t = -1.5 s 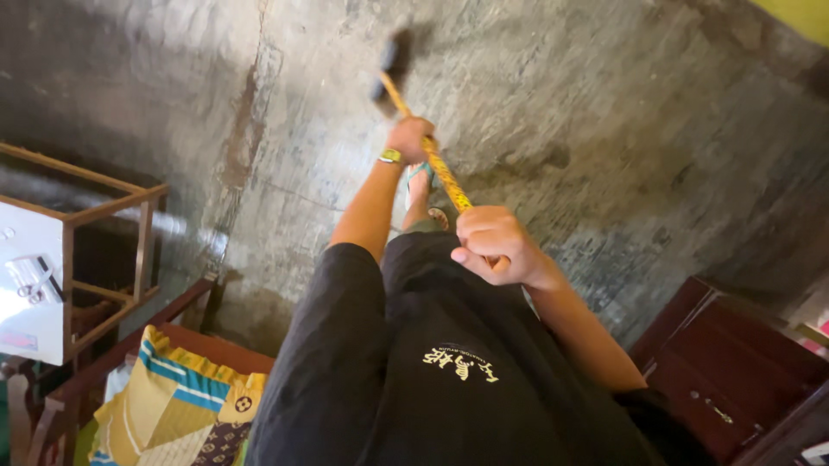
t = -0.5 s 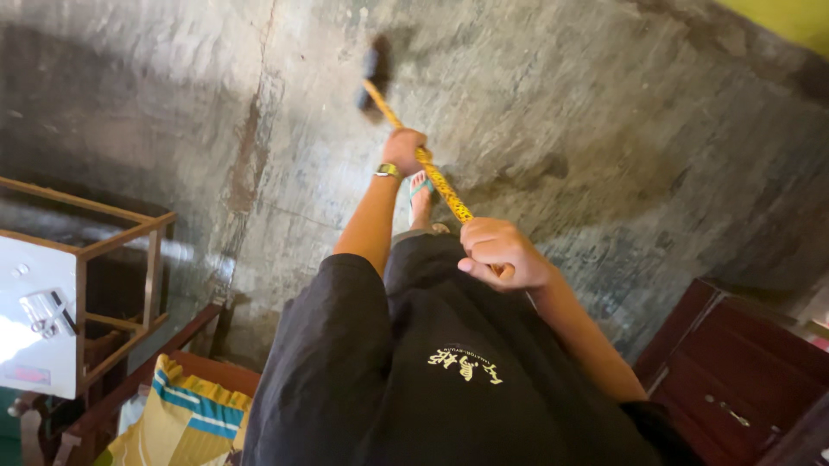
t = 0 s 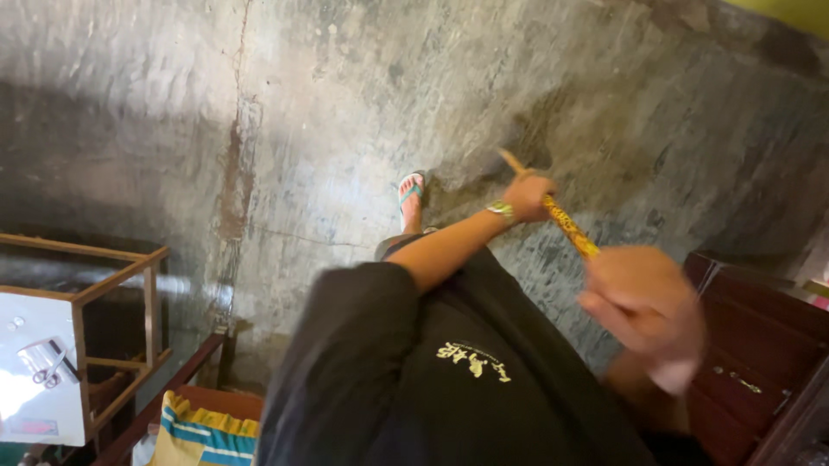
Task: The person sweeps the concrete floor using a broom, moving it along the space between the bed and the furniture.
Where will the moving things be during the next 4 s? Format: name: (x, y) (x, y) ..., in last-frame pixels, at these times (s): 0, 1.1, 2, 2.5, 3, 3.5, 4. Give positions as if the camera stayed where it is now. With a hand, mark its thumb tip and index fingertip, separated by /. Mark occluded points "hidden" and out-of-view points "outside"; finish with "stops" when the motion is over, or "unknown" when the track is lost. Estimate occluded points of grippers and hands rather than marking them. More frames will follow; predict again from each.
yellow-handled broom: (554, 210) (545, 197) (540, 120) (593, 86) (526, 46) (639, 57) (547, 51)
left hand: (553, 206)/(547, 199) (551, 206)/(546, 199) (526, 132)/(519, 123) (576, 108)/(570, 104) (495, 71)/(487, 69) (605, 87)/(598, 89) (508, 81)/(502, 76)
right hand: (583, 302)/(619, 306) (517, 250)/(563, 251) (719, 187)/(710, 189) (648, 101)/(705, 94) (703, 64)/(728, 58) (732, 50)/(792, 34) (744, 49)/(752, 54)

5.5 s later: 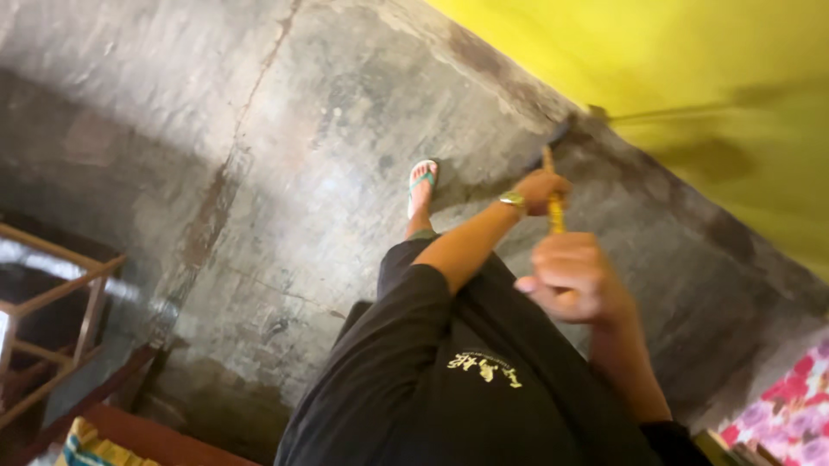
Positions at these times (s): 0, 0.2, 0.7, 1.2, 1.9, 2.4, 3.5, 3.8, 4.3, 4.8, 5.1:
yellow-handled broom: (554, 207) (447, 169) (488, 134) (425, 93) outside outside outside outside outside (353, 31) (397, 143)
left hand: (562, 205)/(554, 198) (452, 165)/(449, 162) (491, 142)/(491, 135) (438, 105)/(436, 95) (459, 14)/(453, 15) outside outside (412, 11)/(408, 15) outside (343, 4)/(338, 25) (368, 74)/(378, 103)
right hand: (519, 280)/(567, 282) (463, 258)/(497, 252) (595, 210)/(596, 202) (430, 159)/(467, 144) (438, 5)/outside outside outside (397, 6)/outside outside (412, 78)/(449, 49) (585, 279)/(574, 226)

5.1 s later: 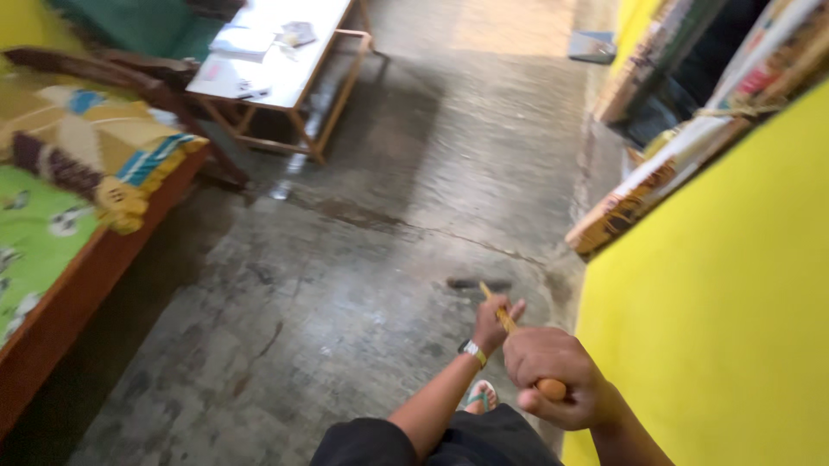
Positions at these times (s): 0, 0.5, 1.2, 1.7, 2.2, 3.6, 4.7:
yellow-handled broom: (504, 318) (417, 383) (465, 320) (458, 403) (456, 393) (457, 360) (480, 236)
left hand: (523, 305)/(506, 317) (436, 361)/(425, 369) (451, 306)/(450, 323) (458, 389)/(455, 414) (468, 391)/(457, 384) (480, 328)/(470, 340) (492, 237)/(485, 250)
right hand: (515, 398)/(535, 390) (418, 430)/(440, 436) (517, 299)/(527, 302) (523, 371)/(532, 360) (480, 393)/(496, 387) outside/(504, 438) (520, 253)/(535, 228)

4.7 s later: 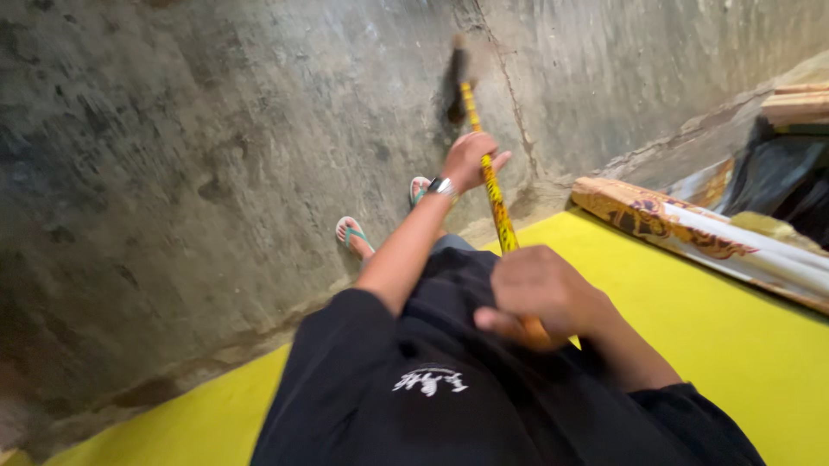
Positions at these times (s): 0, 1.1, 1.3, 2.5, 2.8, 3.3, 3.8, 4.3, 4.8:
yellow-handled broom: (488, 172) (494, 179) (424, 217) (429, 215) (535, 160) (429, 190) (398, 84) outside outside
left hand: (508, 155)/(488, 158) (502, 167)/(487, 169) (422, 204)/(412, 207) (412, 210)/(405, 213) (538, 154)/(531, 148) (425, 178)/(409, 185) (403, 113)/(391, 111) (435, 34)/(423, 37) (390, 19)/(390, 15)
right hand: (475, 314)/(525, 309) (542, 327)/(600, 324) (519, 282)/(559, 286) (512, 264)/(543, 274) (521, 254)/(561, 265) (527, 322)/(555, 299) (432, 98)/(472, 109) outside outside

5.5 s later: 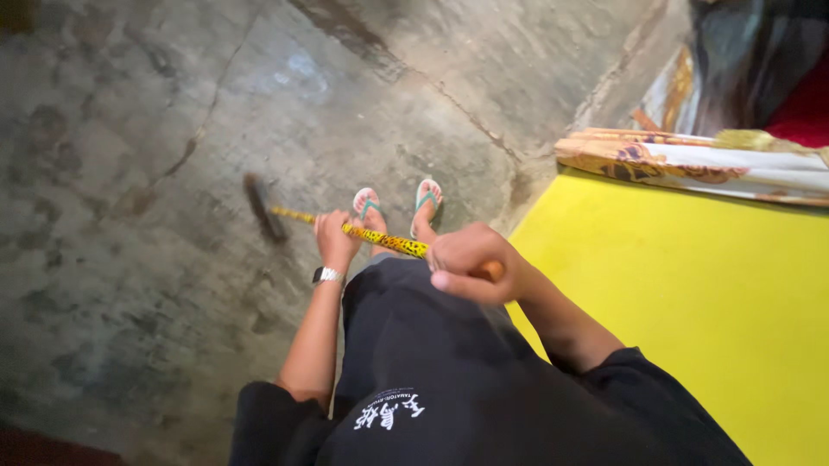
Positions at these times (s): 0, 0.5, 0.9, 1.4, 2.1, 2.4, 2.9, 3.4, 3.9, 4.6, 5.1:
yellow-handled broom: (358, 232) (476, 125) (439, 190) (529, 111) (572, 113) (564, 156) (591, 148) (351, 194) (403, 19) (223, 66) outside
left hand: (359, 219)/(351, 226) (481, 116)/(469, 114) (420, 185)/(413, 191) (517, 110)/(505, 113) (542, 107)/(530, 111) (523, 156)/(515, 163) (557, 138)/(539, 148) (343, 190)/(333, 198) (438, 46)/(426, 45) (271, 90)/(261, 98) (368, 23)/(357, 31)
right hand: (440, 276)/(478, 275) (468, 249)/(499, 247) (563, 250)/(609, 248) (567, 238)/(606, 235) (653, 221)/(699, 217) (745, 225)/(798, 207) (752, 278)/(792, 267) (448, 224)/(481, 211) (344, 99)/(396, 80) (213, 63)/(266, 62) outside

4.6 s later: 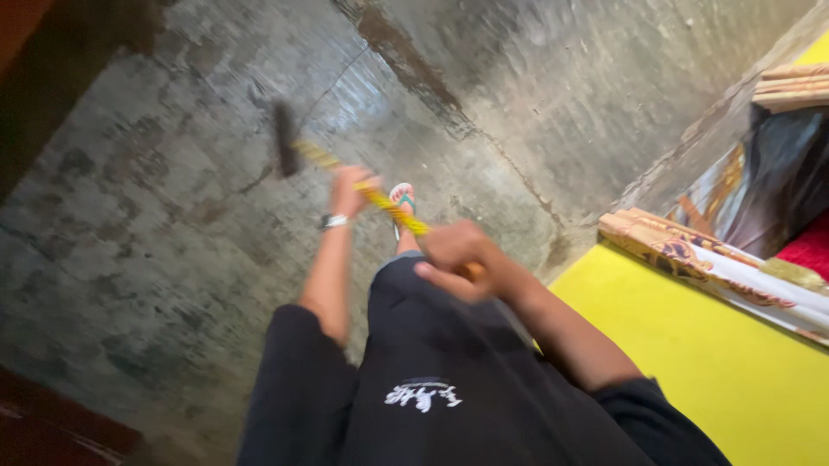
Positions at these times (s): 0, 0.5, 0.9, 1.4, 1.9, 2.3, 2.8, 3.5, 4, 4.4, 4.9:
yellow-handled broom: (369, 193) (476, 174) (352, 101) (556, 17) outside outside outside outside outside outside (618, 54)
left hand: (378, 181)/(367, 185) (487, 161)/(475, 165) (350, 102)/(337, 110) (543, 62)/(532, 61) outside outside outside outside outside (597, 7)/outside (536, 117)/(539, 114)
right hand: (420, 268)/(461, 274) (504, 342)/(557, 325) (430, 143)/(467, 146) (612, 39)/(687, 33) outside outside outside outside outside outside outside

